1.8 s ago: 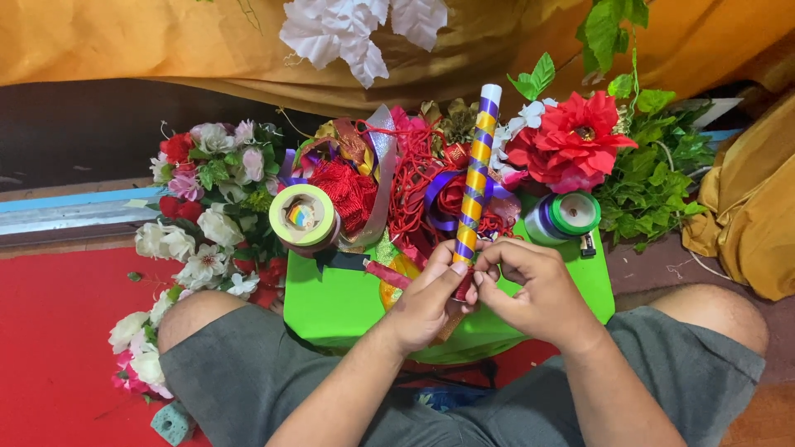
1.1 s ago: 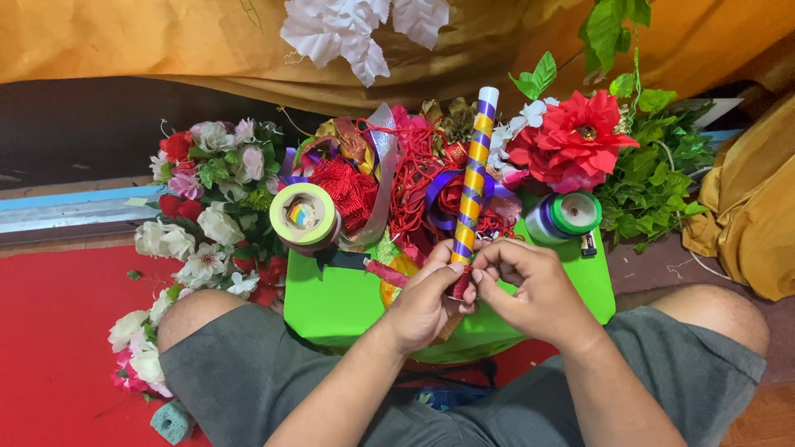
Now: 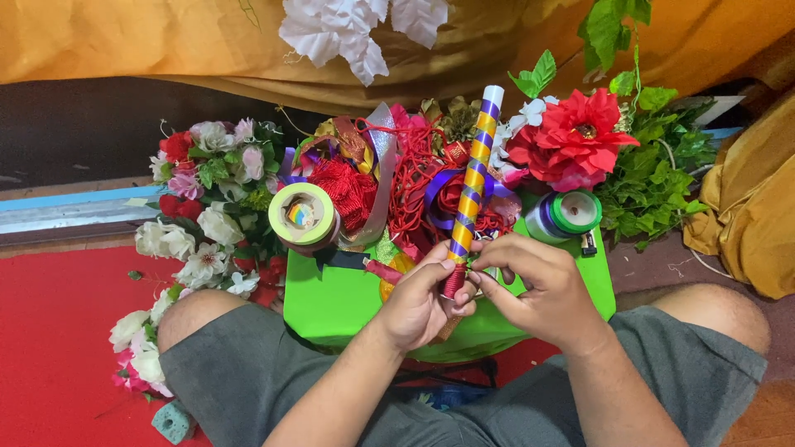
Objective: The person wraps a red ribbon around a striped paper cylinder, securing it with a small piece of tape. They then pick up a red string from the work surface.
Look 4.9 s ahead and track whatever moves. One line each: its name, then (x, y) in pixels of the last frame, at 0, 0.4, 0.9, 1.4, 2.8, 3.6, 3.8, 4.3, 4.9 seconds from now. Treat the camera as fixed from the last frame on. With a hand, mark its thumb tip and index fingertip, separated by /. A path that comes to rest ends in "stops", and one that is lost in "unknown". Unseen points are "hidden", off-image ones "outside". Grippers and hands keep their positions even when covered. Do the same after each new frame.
right hand: (476, 270)/(468, 266) (476, 266)/(472, 266) (470, 269)/(463, 272) (474, 268)/(470, 275) (473, 274)/(465, 272) (478, 272)/(475, 277) (479, 276)/(479, 279) (480, 276)/(480, 283) (477, 275)/(471, 274)

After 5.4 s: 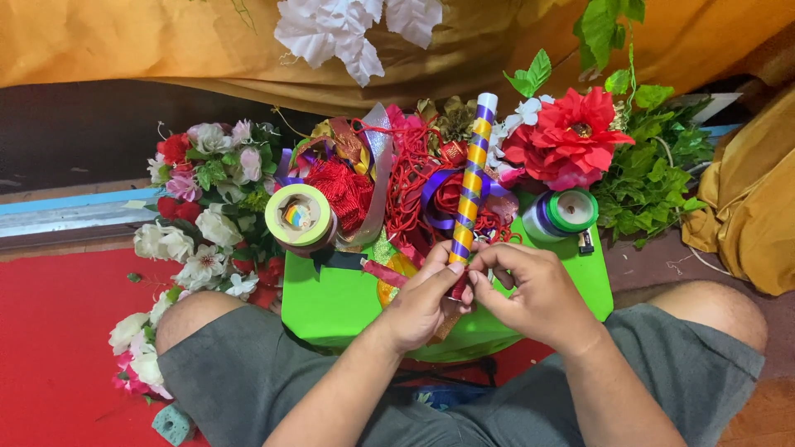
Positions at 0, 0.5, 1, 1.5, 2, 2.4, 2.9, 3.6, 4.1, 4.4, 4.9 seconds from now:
purple and yellow striped paper cylinder: (471, 195) (466, 194) (470, 195) (483, 204) (494, 208) (498, 210) (474, 194) (446, 174) (443, 175) (453, 177) (439, 178)
left hand: (461, 262)/(475, 247) (457, 259)/(471, 243) (459, 262)/(473, 248) (457, 270)/(477, 250) (459, 281)/(481, 258) (460, 281)/(482, 263) (456, 268)/(479, 248) (436, 271)/(456, 238) (437, 274)/(455, 235) (438, 267)/(454, 237) (435, 266)/(449, 239)
right hand: (472, 274)/(469, 274) (474, 275)/(470, 273) (470, 279)/(468, 276) (479, 274)/(471, 271) (480, 278)/(475, 279) (481, 282)/(476, 280) (478, 274)/(475, 273) (453, 280)/(453, 280) (450, 285)/(452, 286) stops

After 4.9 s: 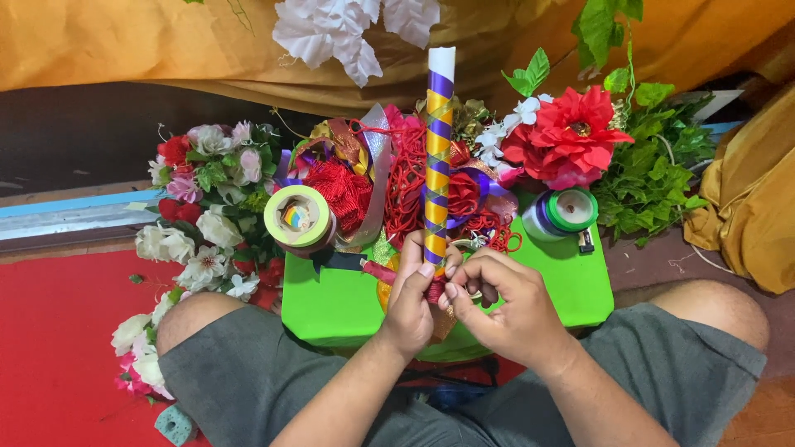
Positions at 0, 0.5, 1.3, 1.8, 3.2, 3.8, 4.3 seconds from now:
purple and yellow striped paper cylinder: (437, 178) (411, 175) (417, 177) (414, 176) (411, 179) (419, 181) (419, 175)
right hand: (451, 285)/(455, 289) (471, 266)/(472, 270) (464, 269)/(466, 277) (464, 268)/(465, 278) (455, 286)/(456, 287) (454, 290)/(456, 290) (459, 274)/(462, 277)

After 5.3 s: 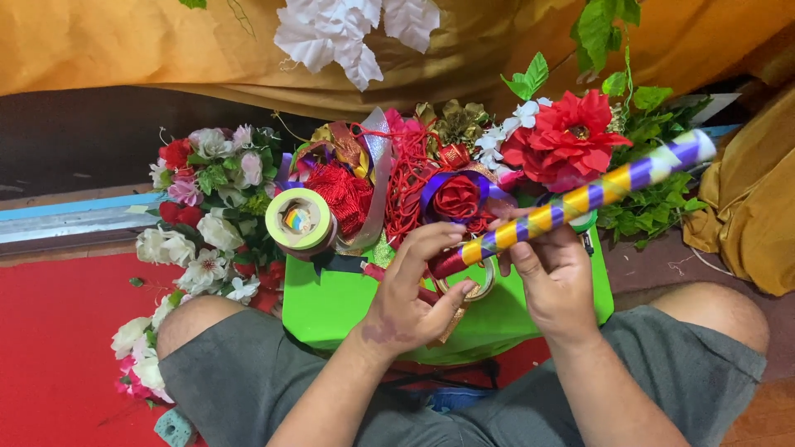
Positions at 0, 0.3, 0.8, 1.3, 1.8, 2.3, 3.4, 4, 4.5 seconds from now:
purple and yellow striped paper cylinder: (574, 205) (576, 215) (574, 208) (576, 211) (514, 219) (421, 272) (412, 284) (422, 285) (389, 265)
left hand: (476, 283)/(461, 235) (469, 274)/(458, 246) (445, 283)/(452, 245) (465, 280)/(457, 257) (436, 271)/(442, 234) (399, 250)/(423, 223) (390, 246)/(413, 234) (390, 250)/(424, 237) (378, 247)/(401, 224)
right hand: (516, 241)/(510, 214) (520, 249)/(517, 221) (527, 243)/(520, 211) (528, 245)/(520, 212) (480, 280)/(491, 248) (423, 316)/(426, 297) (424, 326)/(413, 297) (433, 324)/(405, 293) (488, 270)/(466, 243)

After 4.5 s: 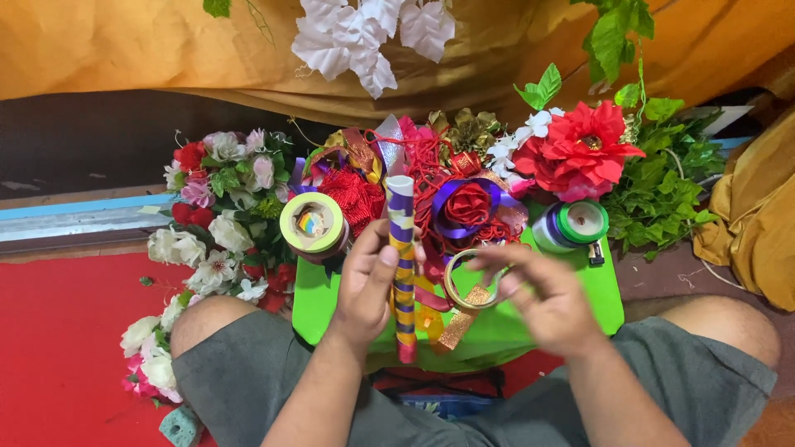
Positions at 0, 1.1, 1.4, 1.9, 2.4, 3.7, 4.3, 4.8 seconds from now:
purple and yellow striped paper cylinder: (402, 269) (401, 268) (404, 268) (408, 271) (414, 275) (389, 273) (427, 272) (330, 260)
red string: hidden (506, 249) (502, 243) (518, 227) (534, 233) (498, 234) (459, 263) (426, 229)
left hand: (392, 251)/(414, 228) (389, 245)/(413, 232) (394, 247)/(419, 234) (402, 244)/(426, 232) (443, 257)/(445, 239) (397, 248)/(414, 239) (454, 277)/(451, 282) (365, 239)/(364, 233)
right hand: (500, 277)/(479, 249) (513, 264)/(509, 252) (506, 241)/(509, 231) (544, 232)/(544, 231) (559, 242)/(560, 233) (516, 226)/(510, 221) (466, 266)/(461, 263) (490, 222)/(484, 216)

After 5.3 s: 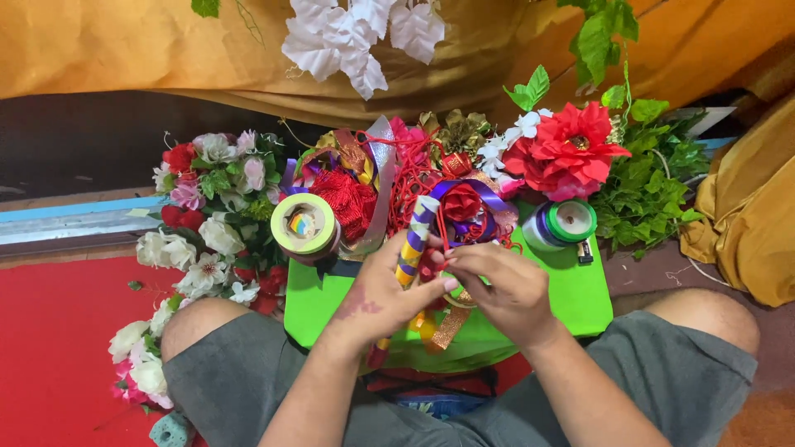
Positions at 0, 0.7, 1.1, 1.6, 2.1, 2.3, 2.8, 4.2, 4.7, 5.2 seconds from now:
purple and yellow striped paper cylinder: (404, 276) (395, 268) (385, 264) stops
red string: (443, 238) (434, 245) (428, 248) (427, 248) (427, 248) (427, 247) (428, 247) (429, 253) stops
purple ribbon: (458, 183) (477, 144) (487, 123) (497, 141) (457, 175) stops
left hand: (453, 287)/(445, 246) (428, 269)/(427, 249) (428, 278)/(429, 254) (427, 267)/(421, 252) (424, 275)/(423, 251) (423, 275)/(422, 251) (421, 274)/(420, 250) (428, 275)/(426, 255) (429, 276)/(426, 255) (430, 272)/(422, 261)
right hand: (449, 266)/(445, 269) (442, 204)/(439, 200) (524, 128)/(524, 118) (542, 105)/(528, 84) (488, 170)/(489, 153) (500, 160)/(499, 144) (507, 192)/(502, 184) (468, 127)/(457, 140) (453, 110)/(454, 119) (459, 128)/(447, 141)

